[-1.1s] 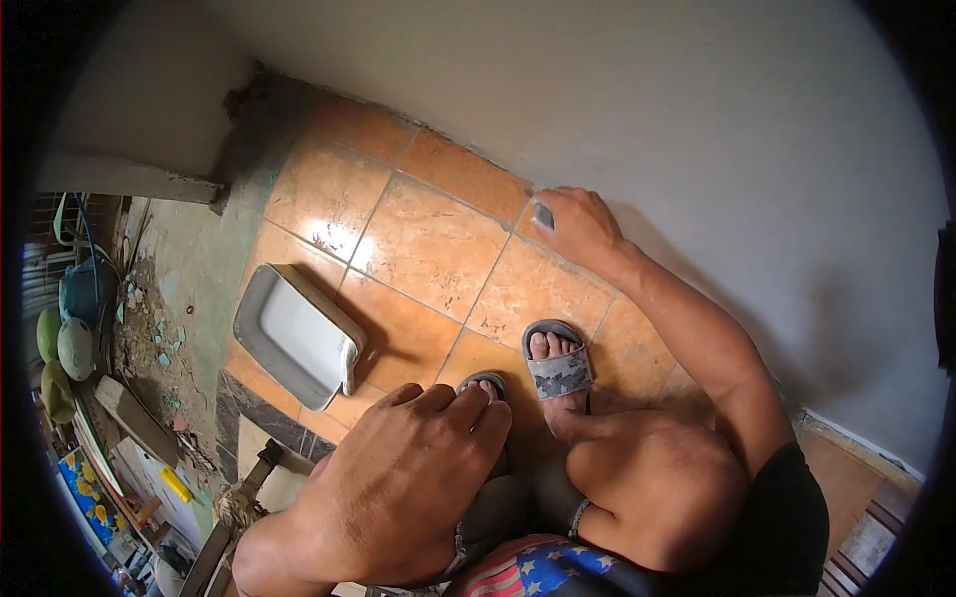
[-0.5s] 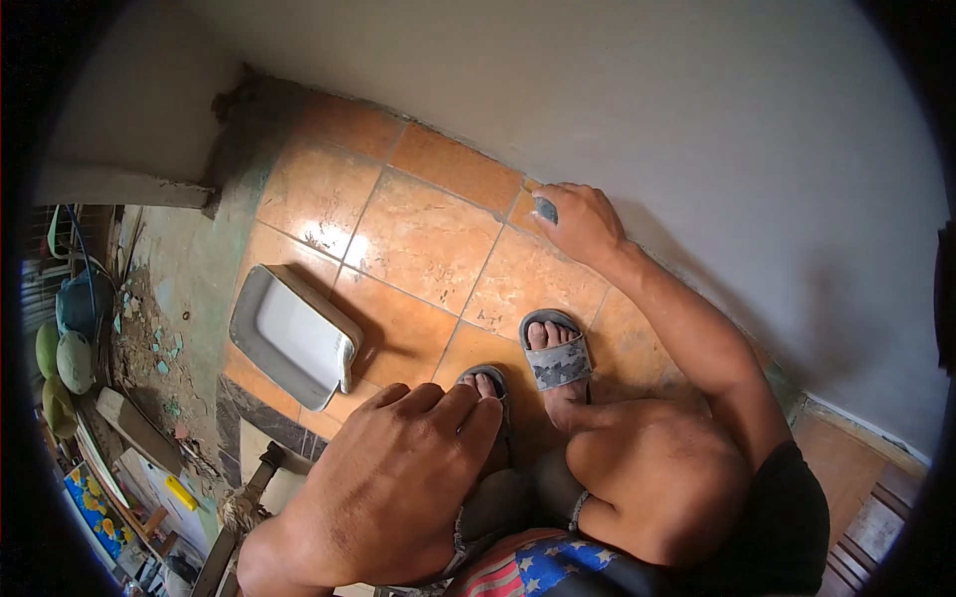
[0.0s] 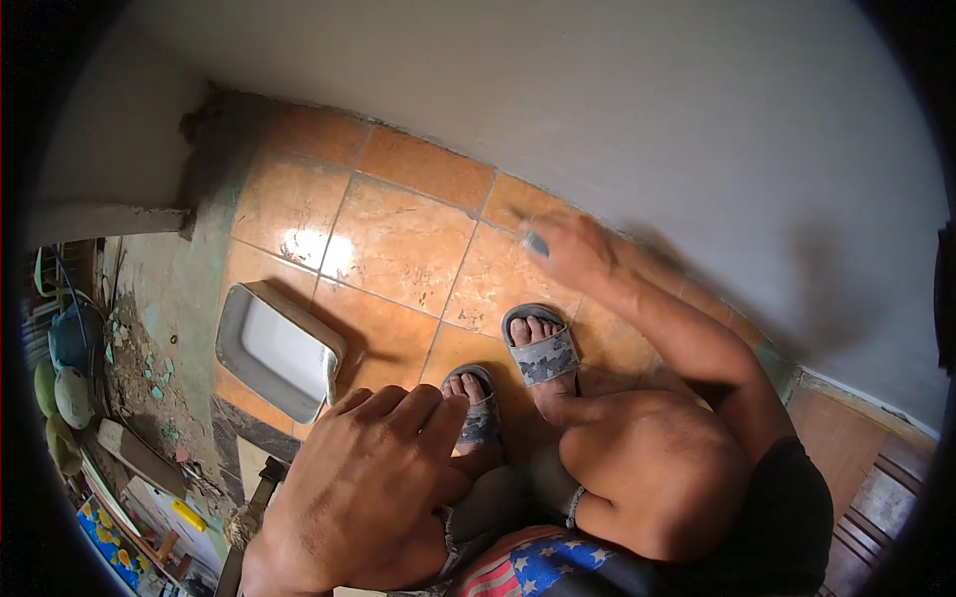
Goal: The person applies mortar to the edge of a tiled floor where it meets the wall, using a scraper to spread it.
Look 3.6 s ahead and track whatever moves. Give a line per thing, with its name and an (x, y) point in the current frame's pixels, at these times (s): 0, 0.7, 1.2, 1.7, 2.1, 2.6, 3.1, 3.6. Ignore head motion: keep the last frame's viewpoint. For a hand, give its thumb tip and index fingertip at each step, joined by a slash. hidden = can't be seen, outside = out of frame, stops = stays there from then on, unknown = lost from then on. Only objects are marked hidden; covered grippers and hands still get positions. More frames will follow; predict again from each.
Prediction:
small scraper with gray-blue handle: (535, 242) (555, 282) (576, 243) (530, 211) (480, 175) (476, 165) (470, 145) (421, 150)
left hand: (430, 473)/(452, 414) (452, 437)/(480, 368) (463, 423)/(488, 353) (464, 427)/(480, 356) (443, 459)/(436, 384) (453, 519)/(426, 432) (406, 488)/(409, 424) (328, 469)/(331, 406)
right hand: (530, 245)/(530, 228) (547, 291)/(543, 269) (569, 250)/(565, 222) (525, 220)/(523, 200) (480, 183)/(477, 167) (473, 171)/(472, 157) (460, 165)/(459, 146) (411, 166)/(418, 148)

